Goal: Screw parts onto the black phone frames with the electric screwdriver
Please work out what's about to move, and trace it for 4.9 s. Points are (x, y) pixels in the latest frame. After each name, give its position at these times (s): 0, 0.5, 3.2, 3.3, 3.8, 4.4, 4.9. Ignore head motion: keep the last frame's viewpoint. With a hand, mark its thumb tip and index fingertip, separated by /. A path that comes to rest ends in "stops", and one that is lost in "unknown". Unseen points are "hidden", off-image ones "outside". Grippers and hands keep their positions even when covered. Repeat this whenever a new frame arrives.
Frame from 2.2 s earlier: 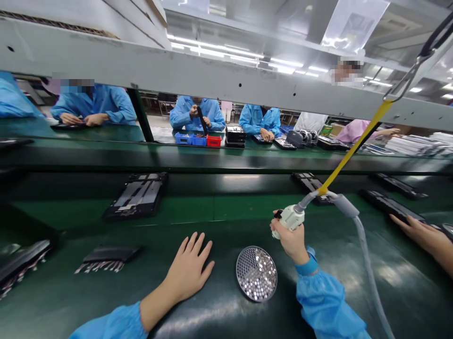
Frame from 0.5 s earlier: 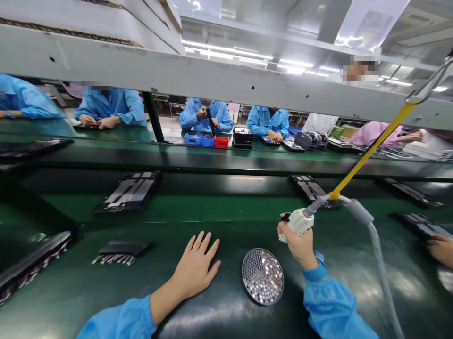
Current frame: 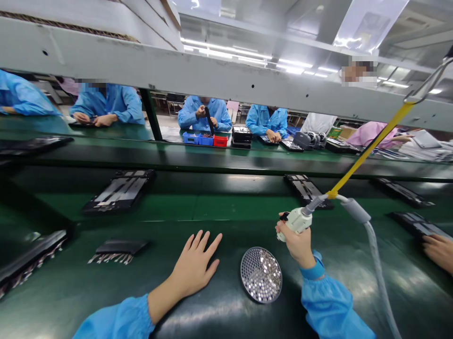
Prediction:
white electric screwdriver: (296, 221) (294, 219) (321, 219) (321, 218) (314, 220) (312, 222) (306, 221)
black phone frame: (306, 190) (306, 190) (306, 190) (306, 190) outside outside outside
small black wired part: hidden hidden (152, 240) (179, 242) (220, 250) hidden hidden
left hand: (216, 259)/(220, 237) (215, 260)/(217, 240) (159, 241)/(157, 247) (180, 245)/(178, 251) (223, 254)/(224, 251) (227, 268)/(229, 259) (229, 322)/(233, 286)
right hand: (277, 220)/(281, 216) (276, 220)/(278, 215) (296, 220)/(302, 217) (295, 219)/(301, 216) (291, 221)/(295, 216) (287, 221)/(293, 211) (285, 224)/(286, 211)

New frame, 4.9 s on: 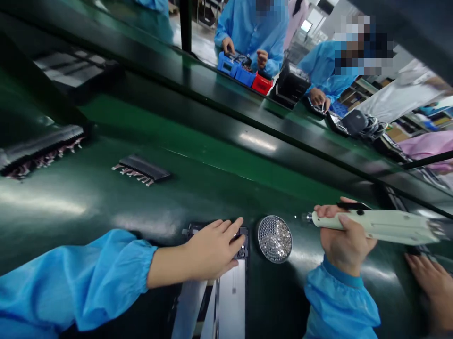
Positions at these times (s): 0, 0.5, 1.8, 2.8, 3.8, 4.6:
white electric screwdriver: (375, 225) (307, 236) (342, 247) (322, 238) (287, 270) (273, 269)
left hand: (237, 263)/(245, 239) (244, 263)/(246, 237) (245, 261)/(254, 241) (243, 266)/(249, 243) (242, 266)/(242, 232) (243, 266)/(244, 235)
right hand: (340, 216)/(345, 203) (270, 230)/(272, 218) (304, 235)/(306, 220) (287, 232)/(289, 222) (256, 255)/(255, 241) (247, 254)/(251, 250)

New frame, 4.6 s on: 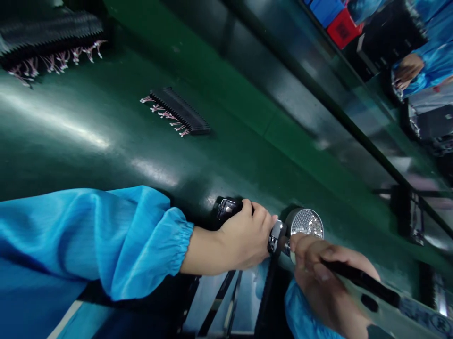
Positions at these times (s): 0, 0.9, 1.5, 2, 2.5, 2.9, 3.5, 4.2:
white electric screwdriver: (379, 309) outside (432, 269) (409, 248) (410, 248) (448, 270) (400, 256) (391, 253)
black phone frame: (232, 281) (255, 208) (324, 100) (329, 86) stops
left hand: (269, 249)/(274, 218) (243, 207)/(258, 203) (272, 132)/(285, 124) (259, 173)/(270, 165) (260, 175)/(272, 165) (267, 181)/(274, 168) (270, 184)/(275, 169) (270, 184)/(274, 169)
right hand: (314, 261)/(325, 260) (411, 260)/(428, 255) (414, 250)/(411, 236) (394, 233)/(389, 220) (396, 232)/(384, 219) (402, 240)/(407, 235) (355, 231)/(364, 227) (348, 230)/(358, 226)

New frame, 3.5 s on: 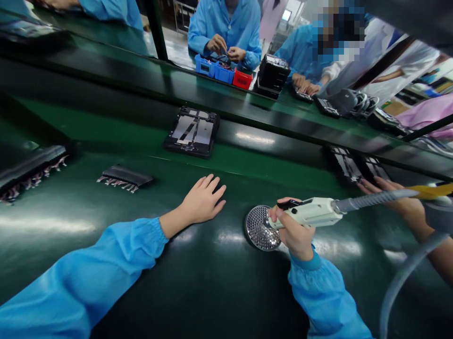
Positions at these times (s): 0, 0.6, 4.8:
white electric screwdriver: (309, 214) (303, 215) (330, 194)
right hand: (278, 210)/(282, 204) (274, 211)/(278, 205) (316, 190)/(315, 178)

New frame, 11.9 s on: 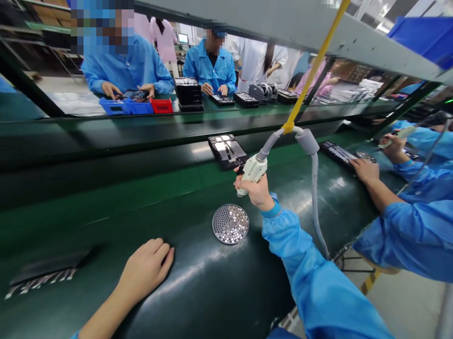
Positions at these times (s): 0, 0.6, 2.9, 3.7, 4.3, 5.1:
white electric screwdriver: (253, 172) (261, 167) (267, 165) (266, 166) (227, 213) (217, 218)
left hand: (173, 248)/(167, 258) (199, 201)/(199, 200) (156, 235)/(157, 231) (203, 236)/(204, 222) (219, 266)/(212, 241) (217, 264)/(210, 241)
right hand: (238, 182)/(235, 173) (248, 173)/(247, 166) (250, 173)/(256, 169) (247, 175)/(250, 166) (209, 221)/(201, 215) (203, 228)/(192, 221)

